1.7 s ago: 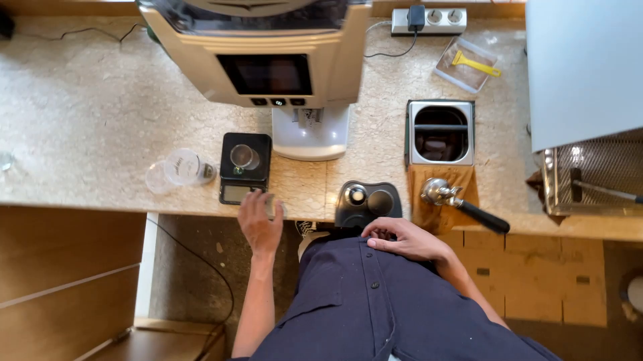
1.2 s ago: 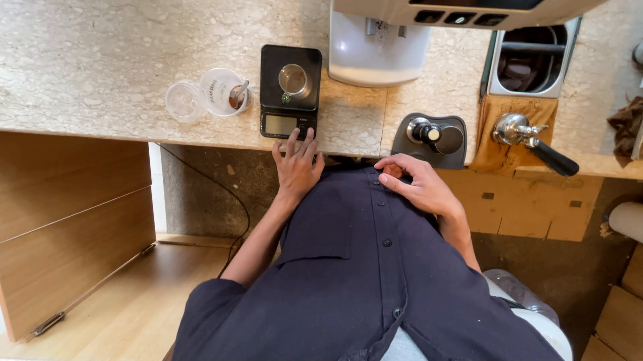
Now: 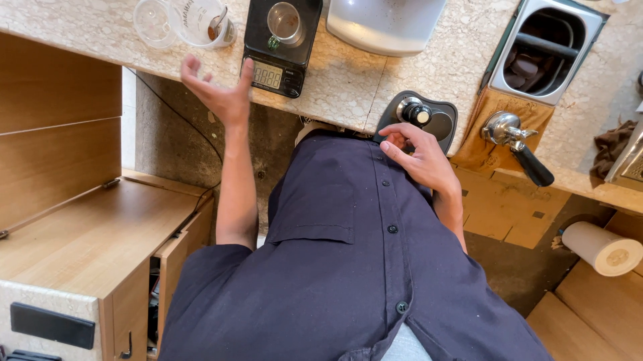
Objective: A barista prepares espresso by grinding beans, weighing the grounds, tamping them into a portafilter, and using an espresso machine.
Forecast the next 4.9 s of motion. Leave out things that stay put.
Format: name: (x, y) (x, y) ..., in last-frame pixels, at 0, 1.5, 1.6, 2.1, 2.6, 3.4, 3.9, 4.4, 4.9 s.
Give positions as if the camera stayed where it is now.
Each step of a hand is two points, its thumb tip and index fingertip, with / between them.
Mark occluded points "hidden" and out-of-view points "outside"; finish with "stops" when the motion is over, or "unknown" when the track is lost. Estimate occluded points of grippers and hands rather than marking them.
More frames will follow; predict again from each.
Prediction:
small glass cup with green handle: (285, 23) (278, 26) (282, 32) outside outside stops
left hand: (251, 56)/(192, 52) (289, 43)/(266, 11) (293, 48)/(270, 15) (386, 23)/outside outside (326, 130)/(346, 101) (326, 129)/(349, 98) stops

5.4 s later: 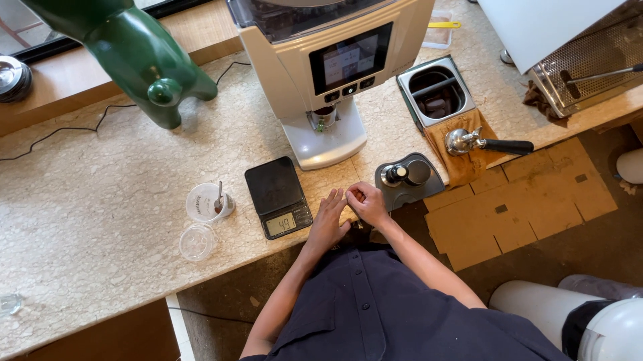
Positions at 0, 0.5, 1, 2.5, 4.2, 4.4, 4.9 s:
left hand: (350, 225)/(351, 200) (350, 220)/(348, 201) (350, 220)/(348, 201) (351, 217)/(335, 187) stops

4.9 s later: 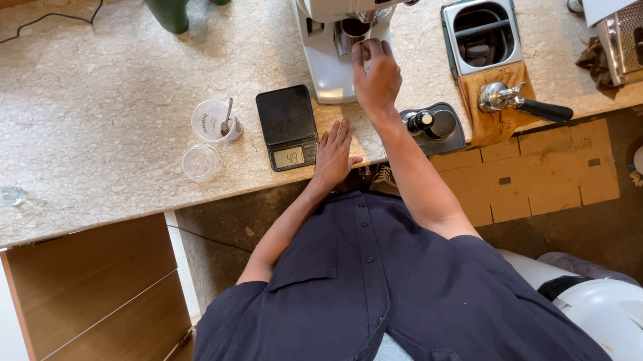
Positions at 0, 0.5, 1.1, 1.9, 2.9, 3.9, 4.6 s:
small glass cup with green handle: (355, 32) (359, 36) (326, 107) (291, 121) stops
clear plastic tub: (215, 121) (215, 121) (215, 121) (220, 133) (285, 160) (263, 152) (257, 148)
metal spoon: (227, 116) (227, 116) (227, 116) (223, 131) (288, 163) (306, 120) (313, 116)
left hand: (359, 159)/(351, 125) (359, 159)/(350, 125) (345, 186)/(343, 166) (247, 131)/(191, 132) (291, 160)/(267, 141) (282, 157)/(247, 140) (273, 161)/(235, 135)
right hand: (354, 46)/(360, 45) (368, 45)/(363, 56) (337, 115)/(336, 126) (309, 131)/(312, 128) (289, 169)/(284, 163) (322, 118)/(317, 119) (334, 113)/(326, 115)

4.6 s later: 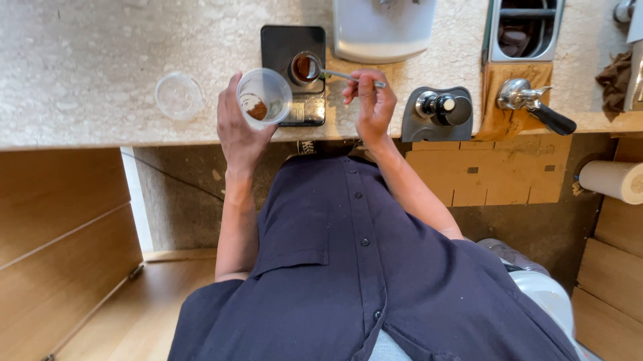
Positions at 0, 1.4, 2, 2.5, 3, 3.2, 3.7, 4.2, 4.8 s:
small glass cup with green handle: (305, 68) (305, 68) (305, 68) (305, 68) (305, 68) (305, 68) (305, 68) (350, 91) (474, 140)
clear plastic tub: (263, 97) (254, 88) (276, 96) (257, 95) (257, 96) (259, 96) (241, 91) (222, 85) (222, 85)
metal spoon: (340, 75) (345, 73) (308, 102) (330, 83) (333, 79) (334, 80) (261, 88) (234, 71) (234, 71)
left hand: (277, 116)/(239, 75) (261, 112)/(223, 78) (285, 112)/(249, 83) (264, 118)/(226, 86) (264, 116)/(228, 86) (264, 118)/(229, 87) (266, 100)/(217, 83) (288, 127)/(234, 113) (484, 148)/(480, 111)
right hand: (366, 79)/(355, 77) (377, 73)/(364, 74) (344, 116)/(327, 110) (353, 93)/(342, 88) (358, 89)/(346, 85) (362, 91)/(348, 87) (293, 102)/(313, 57) (324, 97)/(359, 84) (500, 157)/(523, 132)

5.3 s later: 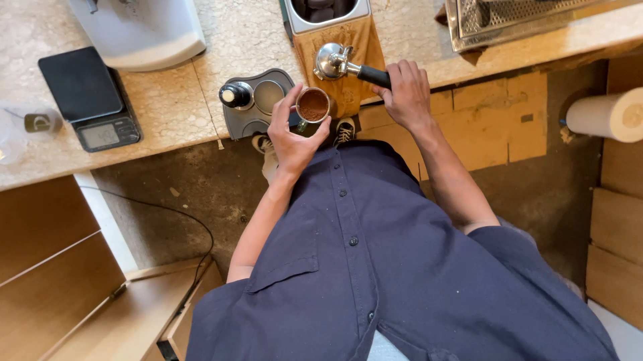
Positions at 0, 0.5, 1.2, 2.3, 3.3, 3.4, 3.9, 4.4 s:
small glass cup with green handle: (312, 106) (342, 69) (334, 74) (351, 52) (342, 55) stops
portafilter with black handle: (355, 69) (406, 48) (365, 70) (358, 83) (348, 86) stops
left hand: (327, 114)/(299, 83) (351, 73)/(332, 47) (351, 76)/(310, 43) (363, 60)/(343, 28) (355, 69)/(333, 37) (355, 67)/(335, 34) (355, 66)/(335, 39) (353, 70)/(336, 40)
right hand: (373, 85)/(387, 75) (417, 76)/(425, 90) (387, 90)/(403, 81) (363, 113)/(370, 114) (348, 119)/(360, 106) (347, 120)/(361, 104) (346, 121)/(361, 103) (346, 122)/(364, 100)

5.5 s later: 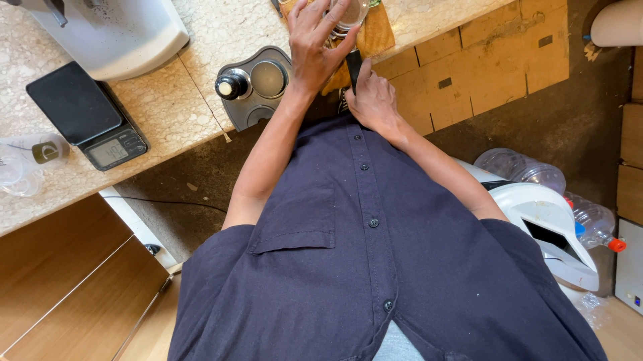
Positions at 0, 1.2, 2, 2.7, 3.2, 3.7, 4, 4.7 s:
small glass cup with green handle: (348, 10) (83, 136) (76, 126) (76, 126) (76, 126) hidden hidden hidden
portafilter with black handle: (352, 47) (341, 39) (356, 44) (362, 49) (341, 89) (282, 137) (273, 144) (259, 150)
left hand: (356, 22)/outside (88, 115)/(44, 138) (378, 38)/outside (385, 45)/outside (341, 147)/(332, 133) (311, 176)/(297, 150) (296, 175)/(289, 163) (283, 177)/(282, 180)
right hand: (352, 89)/(367, 62) (344, 88)/(357, 69) (350, 79)/(367, 62) (354, 75)/(374, 68) (334, 106)/(350, 106) (279, 158)/(292, 155) (269, 165)/(290, 161) unknown

